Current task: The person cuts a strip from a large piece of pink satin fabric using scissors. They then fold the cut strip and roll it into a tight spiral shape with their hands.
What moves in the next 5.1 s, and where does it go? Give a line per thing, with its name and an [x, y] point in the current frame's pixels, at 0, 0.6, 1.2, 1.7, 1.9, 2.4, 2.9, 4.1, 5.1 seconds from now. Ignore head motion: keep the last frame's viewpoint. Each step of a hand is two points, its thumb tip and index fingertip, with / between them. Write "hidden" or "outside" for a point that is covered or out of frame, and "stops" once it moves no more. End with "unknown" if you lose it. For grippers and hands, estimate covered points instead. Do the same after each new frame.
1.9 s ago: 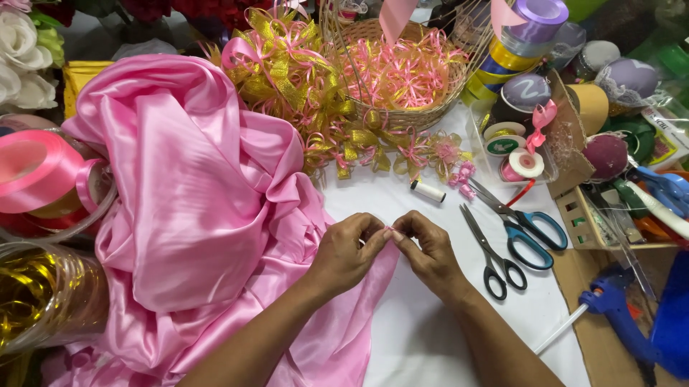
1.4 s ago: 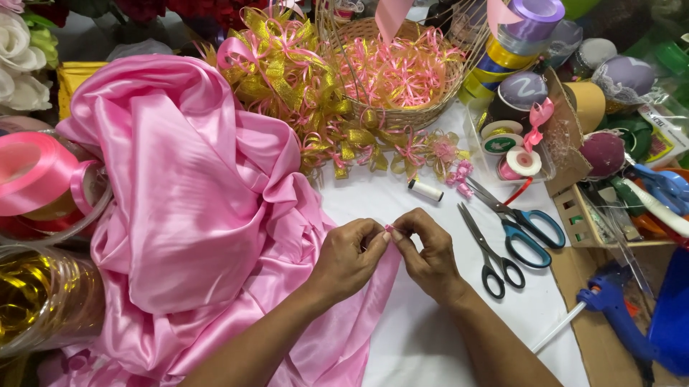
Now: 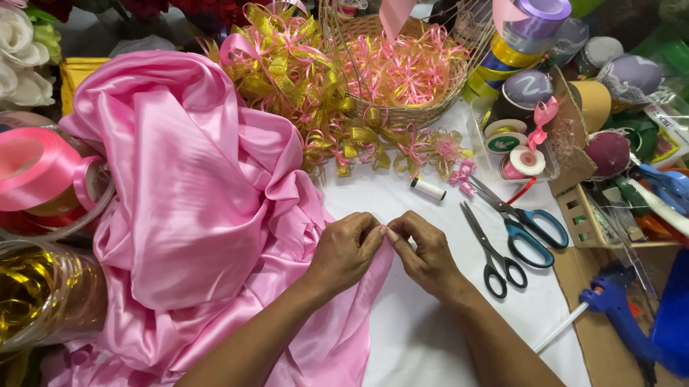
left hand: [383, 228]/[378, 239] [389, 237]/[386, 227] [387, 243]/[387, 226] [388, 238]/[389, 231] [387, 234]/[392, 228] [388, 231]/[389, 216] [387, 231]/[387, 227] [389, 223]/[391, 228] [389, 232]/[389, 240]
right hand: [391, 229]/[385, 234] [400, 220]/[394, 227] [402, 218]/[398, 225] [402, 220]/[397, 225] [402, 219]/[396, 225] [399, 220]/[394, 227] [397, 221]/[392, 228] [399, 230]/[385, 230] [399, 225]/[394, 227]

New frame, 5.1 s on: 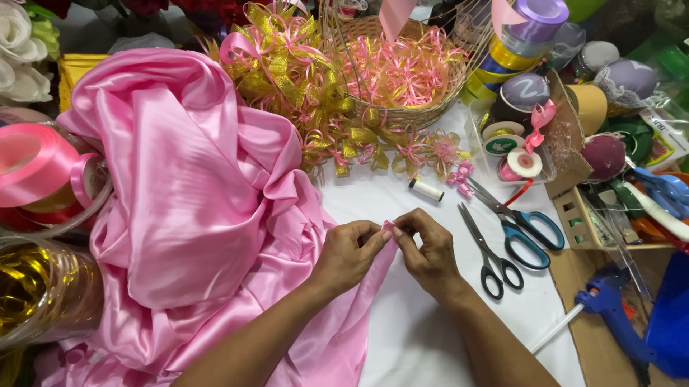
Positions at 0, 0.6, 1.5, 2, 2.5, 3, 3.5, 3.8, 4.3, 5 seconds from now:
left hand: [387, 233]/[387, 240] [372, 228]/[379, 245] [385, 231]/[387, 237] [389, 238]/[388, 231] [389, 240]/[390, 233] [386, 233]/[387, 238] [381, 223]/[383, 232] [376, 222]/[380, 226] [386, 236]/[384, 233] [377, 229]/[385, 241]

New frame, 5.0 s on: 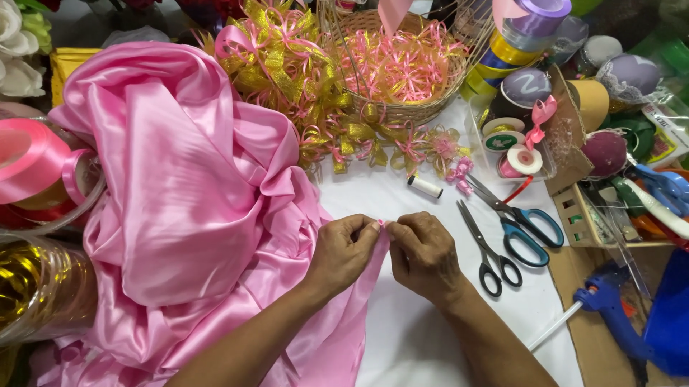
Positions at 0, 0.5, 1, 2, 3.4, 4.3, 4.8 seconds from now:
left hand: [375, 227]/[383, 238] [375, 221]/[381, 230] [385, 226]/[386, 233] [380, 231]/[383, 239] [387, 235]/[385, 240] [375, 221]/[380, 235] [379, 224]/[386, 233]
right hand: [395, 232]/[386, 234] [412, 220]/[405, 210] [394, 223]/[388, 224] [394, 229]/[388, 226] [397, 222]/[393, 223] [397, 229]/[380, 223] [395, 223]/[389, 225]

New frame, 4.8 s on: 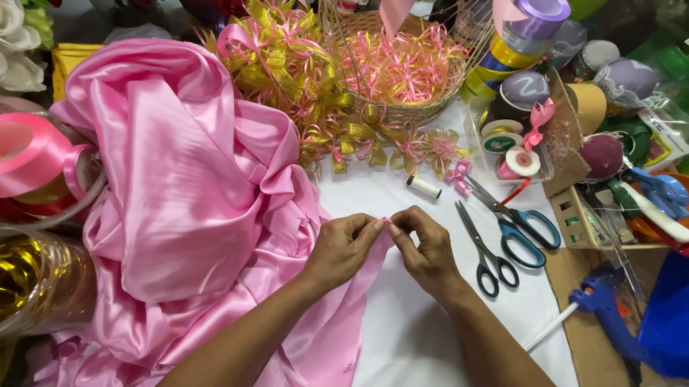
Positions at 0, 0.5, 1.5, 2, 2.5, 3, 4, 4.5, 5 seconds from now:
pink satin strip: [361, 277] [363, 279] [360, 299] [369, 290] [375, 280] [375, 273] [373, 290] [373, 284] [368, 292]
left hand: [378, 224]/[385, 233] [379, 236]/[385, 229] [384, 230]/[389, 231] [396, 220]/[400, 224] [393, 223]/[398, 236] [390, 219]/[395, 229] [403, 245]/[400, 220] [394, 229]/[401, 217] [393, 227]/[394, 203]
right hand: [394, 223]/[388, 225] [396, 220]/[391, 223] [408, 242]/[383, 232] [409, 222]/[404, 223] [406, 223]/[400, 223] [411, 224]/[397, 212] [410, 223]/[404, 221] [411, 219]/[405, 219] [406, 223]/[401, 223]

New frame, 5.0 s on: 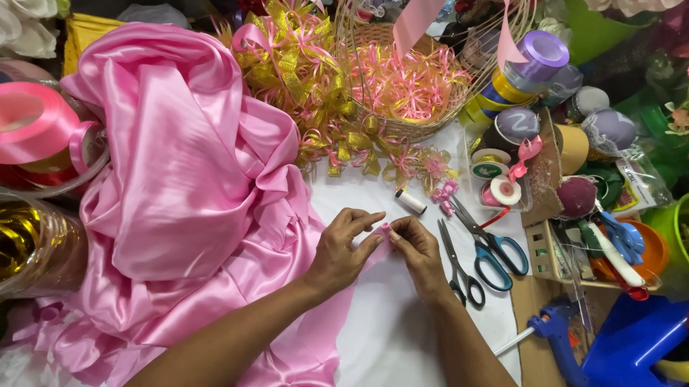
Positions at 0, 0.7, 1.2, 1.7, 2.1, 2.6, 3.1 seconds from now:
pink satin strip: [347, 292] [345, 288] [344, 299] [344, 297] [391, 293] [379, 301] [381, 287]
left hand: [379, 236]/[383, 213] [380, 233]/[378, 230] [383, 247]/[383, 234] [385, 245]/[388, 244] [395, 303]/[399, 308] [380, 247]/[380, 225] [397, 234]/[403, 231]
right hand: [392, 233]/[386, 232] [385, 239]/[378, 239] [398, 231]/[391, 227] [400, 232]/[388, 229] [417, 224]/[407, 228] [404, 232]/[393, 233] [408, 215]/[399, 213]

